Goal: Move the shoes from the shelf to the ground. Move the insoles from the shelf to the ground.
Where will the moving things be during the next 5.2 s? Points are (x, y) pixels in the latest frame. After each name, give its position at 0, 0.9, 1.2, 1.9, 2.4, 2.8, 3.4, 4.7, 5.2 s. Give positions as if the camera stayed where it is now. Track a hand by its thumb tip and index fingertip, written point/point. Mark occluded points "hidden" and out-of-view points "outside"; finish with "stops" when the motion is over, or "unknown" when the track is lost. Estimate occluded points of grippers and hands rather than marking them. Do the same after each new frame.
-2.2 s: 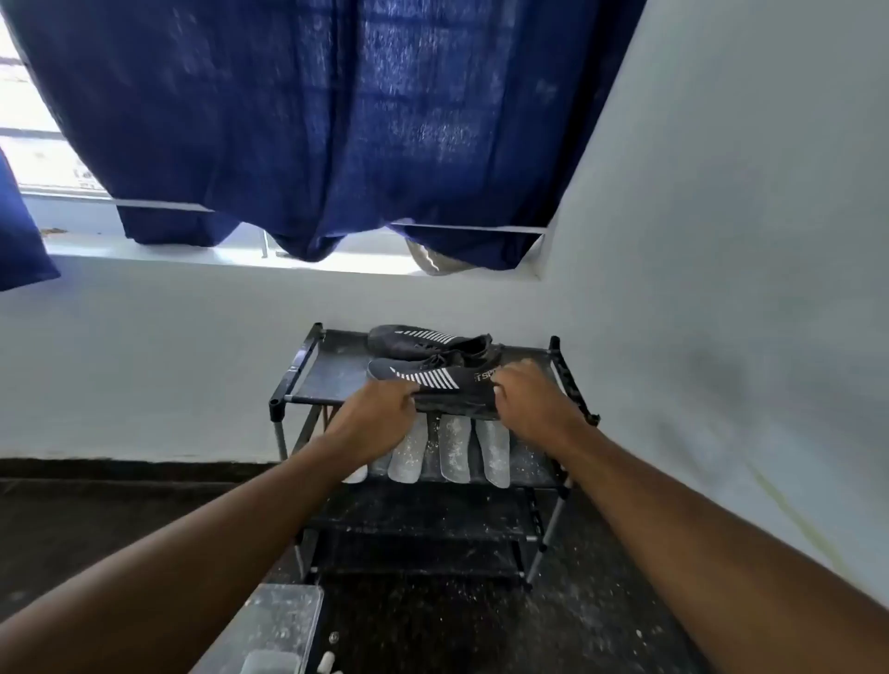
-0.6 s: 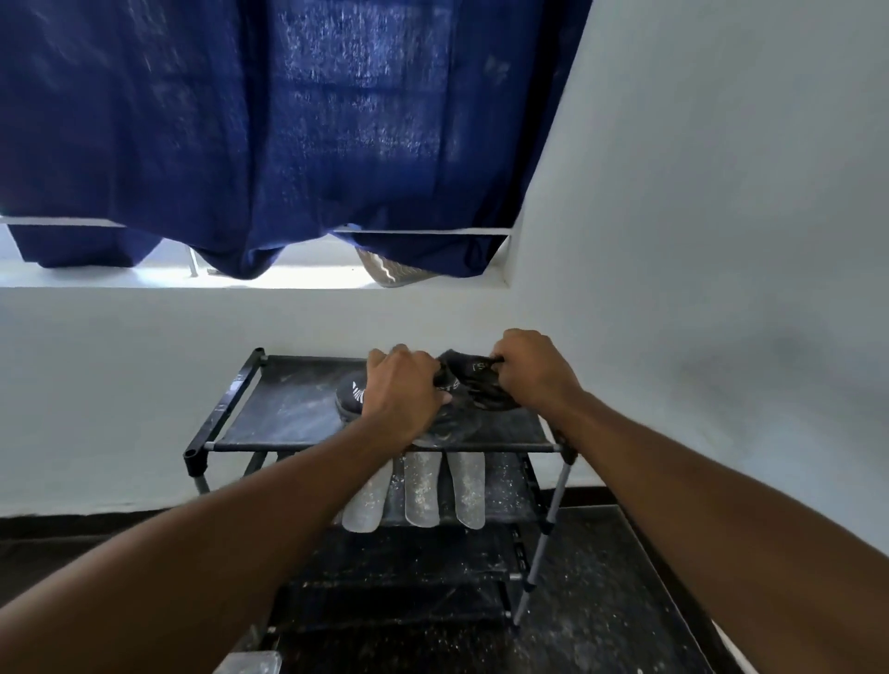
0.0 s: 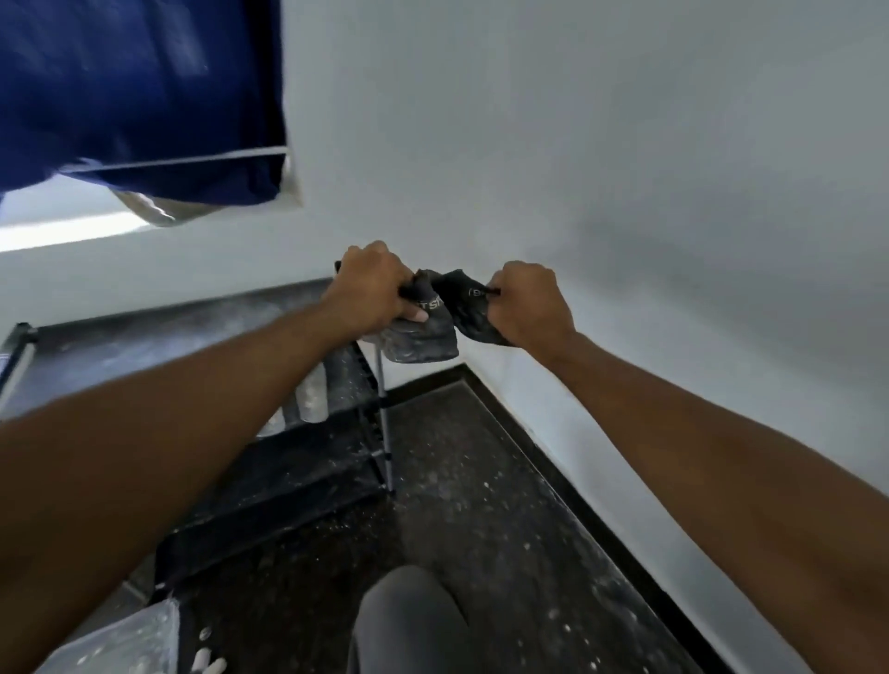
black sneaker with white stripes: (417, 322) (464, 469) (456, 496) (432, 522) stops
black sneaker with white stripes: (475, 306) (500, 461) (492, 486) (468, 481) stops
grey insole with white specks: (265, 403) (265, 403) (265, 403) (265, 403) (265, 403) (265, 403) (266, 408) (270, 421) (276, 444)
grey insole with white specks: (306, 389) (306, 389) (306, 389) (306, 389) (306, 389) (306, 389) (306, 392) (316, 400) (327, 419)
left hand: (431, 316)/(411, 299) (459, 479)/(460, 482) (453, 524)/(458, 522) (405, 502)/(411, 503) (295, 483)/(299, 481) (254, 431)/(259, 444) (262, 440)/(264, 449) (259, 438)/(249, 447) (256, 467)/(255, 468)
right hand: (504, 297)/(496, 304) (506, 474)/(506, 475) (491, 518)/(491, 521) (454, 474)/(453, 483) (339, 444)/(340, 453) (317, 415)/(318, 425) (320, 420)/(322, 426) (325, 409)/(336, 412) (340, 434)/(353, 434)

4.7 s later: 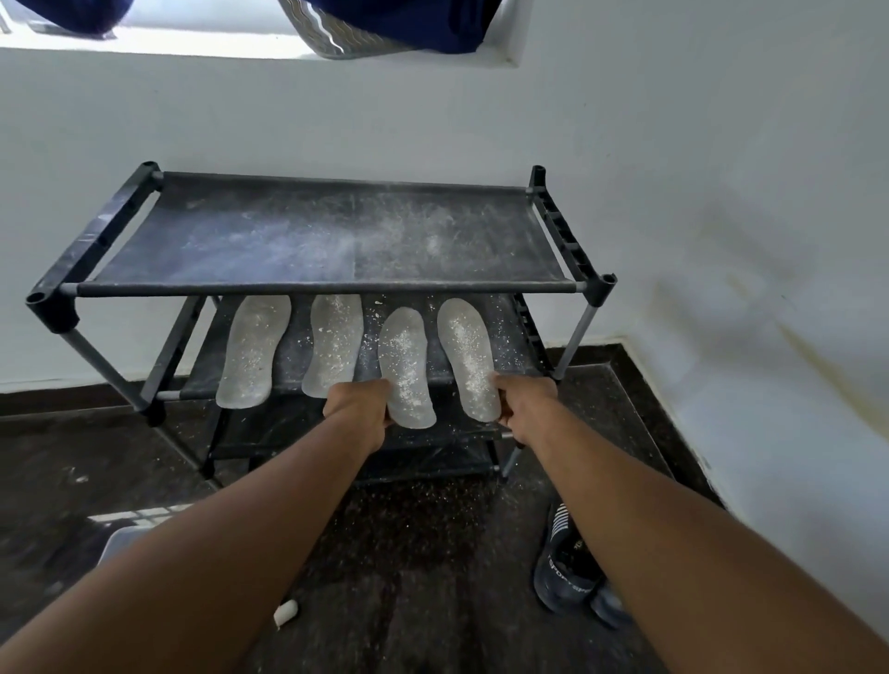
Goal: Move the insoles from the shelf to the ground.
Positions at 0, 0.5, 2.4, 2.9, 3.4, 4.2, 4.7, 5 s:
grey insole with white specks: (253, 350) (253, 350) (253, 350) (253, 350) (253, 350) (251, 377) (258, 377) (258, 383)
grey insole with white specks: (333, 345) (333, 345) (333, 345) (333, 345) (333, 345) (342, 362) (343, 362) (344, 371)
grey insole with white specks: (406, 367) (412, 403) (433, 562) stops
grey insole with white specks: (469, 359) (487, 394) (477, 559) stops
left hand: (393, 390)/(377, 394) (386, 431)/(384, 430) (413, 589)/(411, 587) (315, 524)/(320, 527) (227, 412)/(238, 430) (226, 411)/(229, 423) (236, 399)/(232, 406) (233, 399)/(231, 404)
right hand: (483, 377)/(493, 384) (505, 425)/(518, 428) (495, 586)/(507, 594) (396, 470)/(400, 482) (326, 386)/(331, 406) (361, 392)/(364, 412) (359, 389)/(363, 393) (360, 390)/(363, 400)

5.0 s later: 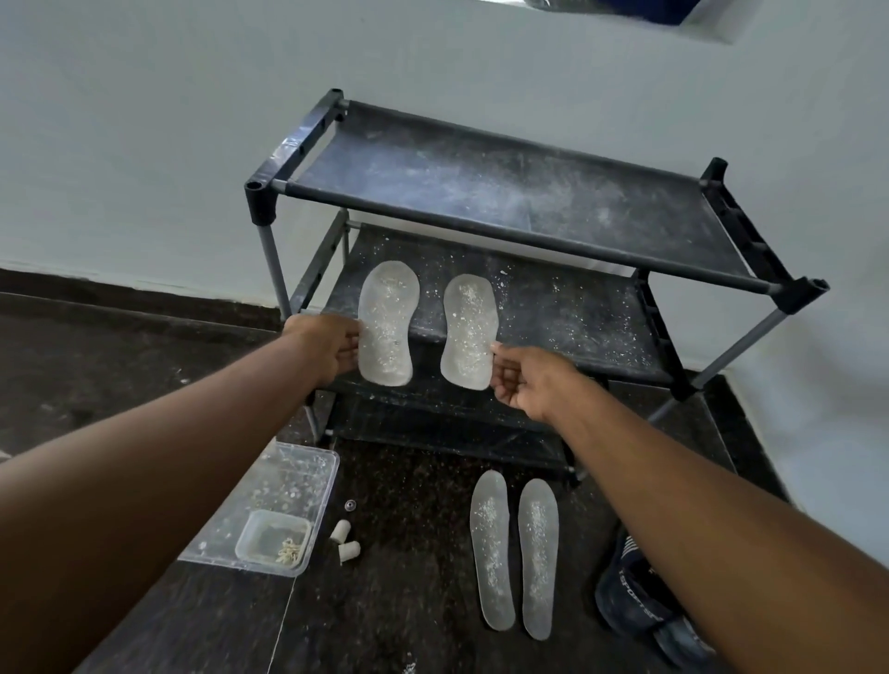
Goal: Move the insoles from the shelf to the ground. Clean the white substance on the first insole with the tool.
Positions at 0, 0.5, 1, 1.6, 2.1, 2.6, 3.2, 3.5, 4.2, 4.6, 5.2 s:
grey insole with white specks: (388, 322) (396, 367) (400, 483) (401, 532) (395, 537) stops
grey insole with white specks: (469, 331) (483, 366) (486, 466) (461, 533) (450, 543) (442, 535) stops
small crumpled off-white cleaning wad: (286, 550) (286, 550) (286, 550) (286, 550) (286, 550) (286, 550) (286, 550) (286, 550) hidden hidden (391, 525)
left hand: (366, 331)/(363, 336) (374, 374)/(358, 385) (369, 497)/(371, 497) (376, 539)/(379, 539) (368, 549)/(359, 558) (353, 539)/(347, 546) (281, 535)/(284, 531) (269, 564)/(272, 559) (262, 612)/(274, 607) (266, 613)/(279, 608) (340, 561)/(350, 557)
right hand: (487, 352)/(487, 362) (504, 395)/(504, 393) (512, 506)/(510, 500) (482, 548)/(479, 543) (473, 573)/(470, 576) (478, 558)/(470, 563) (409, 547)/(406, 563) (342, 536)/(336, 548) (281, 543)/(274, 547) (278, 536)/(271, 543) (390, 520)/(395, 541)

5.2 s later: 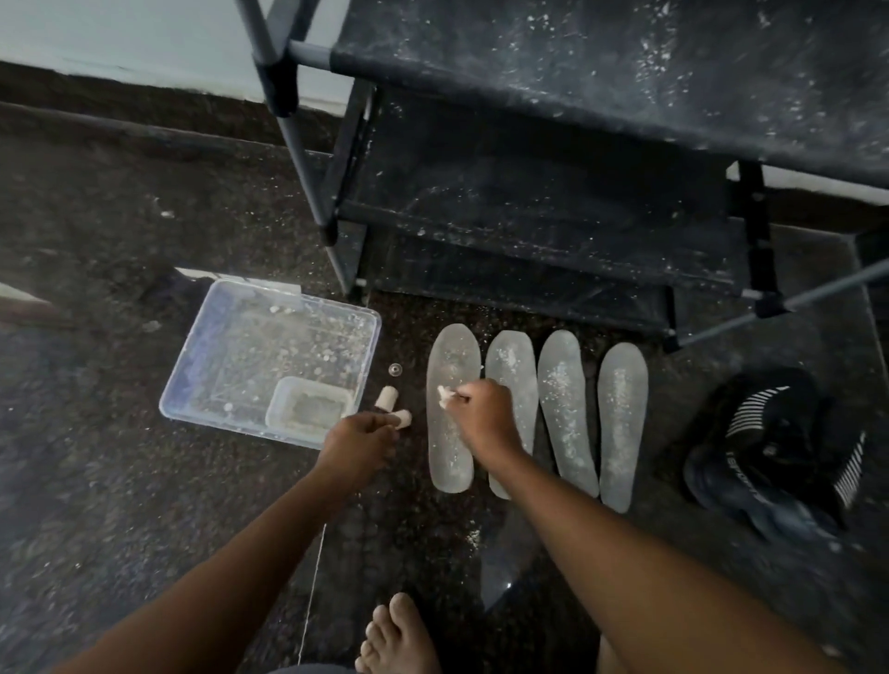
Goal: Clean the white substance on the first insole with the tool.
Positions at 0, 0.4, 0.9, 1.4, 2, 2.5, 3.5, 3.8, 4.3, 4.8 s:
grey insole with white specks: (451, 407) (451, 407) (451, 406) (451, 405) (449, 402) (456, 406) (572, 377) (792, 505) outside outside
small crumpled off-white cleaning wad: (447, 396) (457, 405) (467, 414) (466, 416) (466, 414) (481, 421) (617, 384) (829, 470) outside outside
left hand: (389, 435)/(400, 431) (444, 402)/(448, 402) (438, 410)/(449, 408) (435, 409)/(448, 406) (428, 393)/(432, 391) (421, 391)/(432, 388) (495, 313)/(520, 319) (733, 380)/(762, 371) outside (725, 552)/(883, 583)
right hand: (447, 392)/(456, 417) (489, 403)/(483, 411) (472, 399)/(486, 395) (461, 403)/(477, 399) (467, 402)/(469, 398) (477, 410)/(475, 407) (622, 375)/(613, 374) (875, 487)/(853, 493) outside outside

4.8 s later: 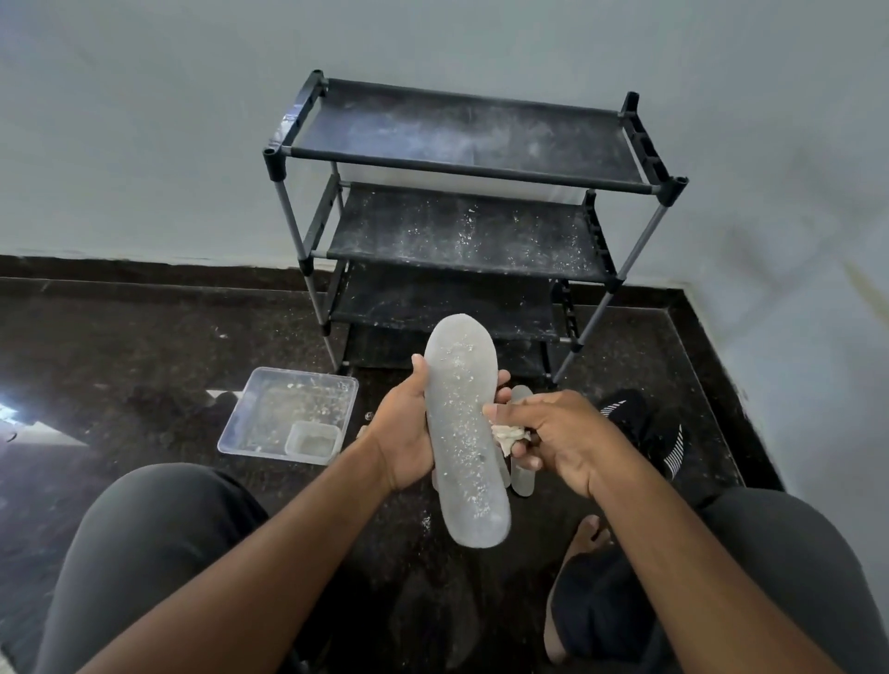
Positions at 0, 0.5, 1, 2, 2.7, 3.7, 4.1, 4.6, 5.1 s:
grey insole with white specks: (465, 429) (458, 422) (441, 404) (454, 408) (463, 415) (457, 416) stops
small crumpled off-white cleaning wad: (508, 436) (510, 450) (503, 437) (475, 401) (474, 403) (466, 418) (459, 425) (471, 436) (470, 448)
left hand: (413, 355)/(482, 380) (437, 379)/(468, 371) (384, 344)/(465, 351) (400, 350)/(469, 366) (410, 359)/(472, 376) (405, 357)/(469, 377) (401, 354)/(470, 375) (399, 356)/(471, 375) (399, 353)/(467, 368)
right hand: (481, 415)/(494, 424) (480, 435)/(485, 447) (484, 414)/(485, 431) (490, 395)/(479, 383) (469, 406)/(476, 397) (472, 423)/(464, 425) (467, 425)/(462, 431) (485, 443)/(472, 422) (481, 451)/(469, 434)

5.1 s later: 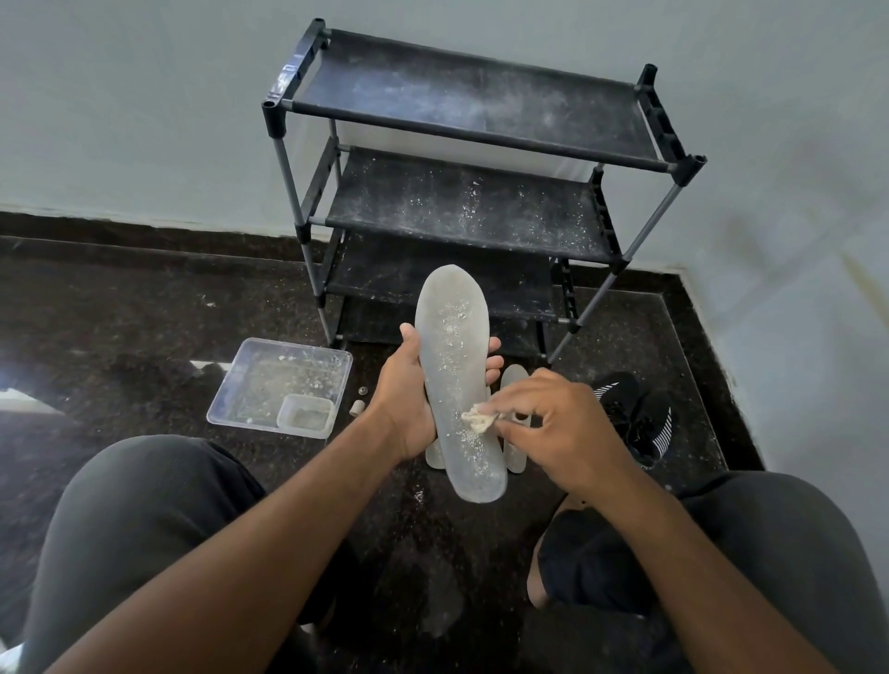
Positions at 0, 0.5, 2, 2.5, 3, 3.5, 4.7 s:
grey insole with white specks: (458, 384) (463, 386) (476, 398) (472, 393) (465, 386) (454, 386) (450, 384)
small crumpled off-white cleaning wad: (478, 421) (478, 405) (460, 390) (448, 407) (461, 395) (454, 435) (462, 459)
left hand: (405, 323)/(473, 342) (409, 321)/(489, 346) (431, 327)/(494, 355) (426, 324)/(496, 357) (417, 324)/(482, 349) (404, 325)/(477, 348) (403, 327)/(474, 343)
right hand: (489, 424)/(477, 407) (487, 415)/(481, 391) (468, 393)/(455, 376) (451, 413)/(439, 403) (468, 401)/(460, 391) (448, 433)/(446, 428) (462, 458)/(456, 447)

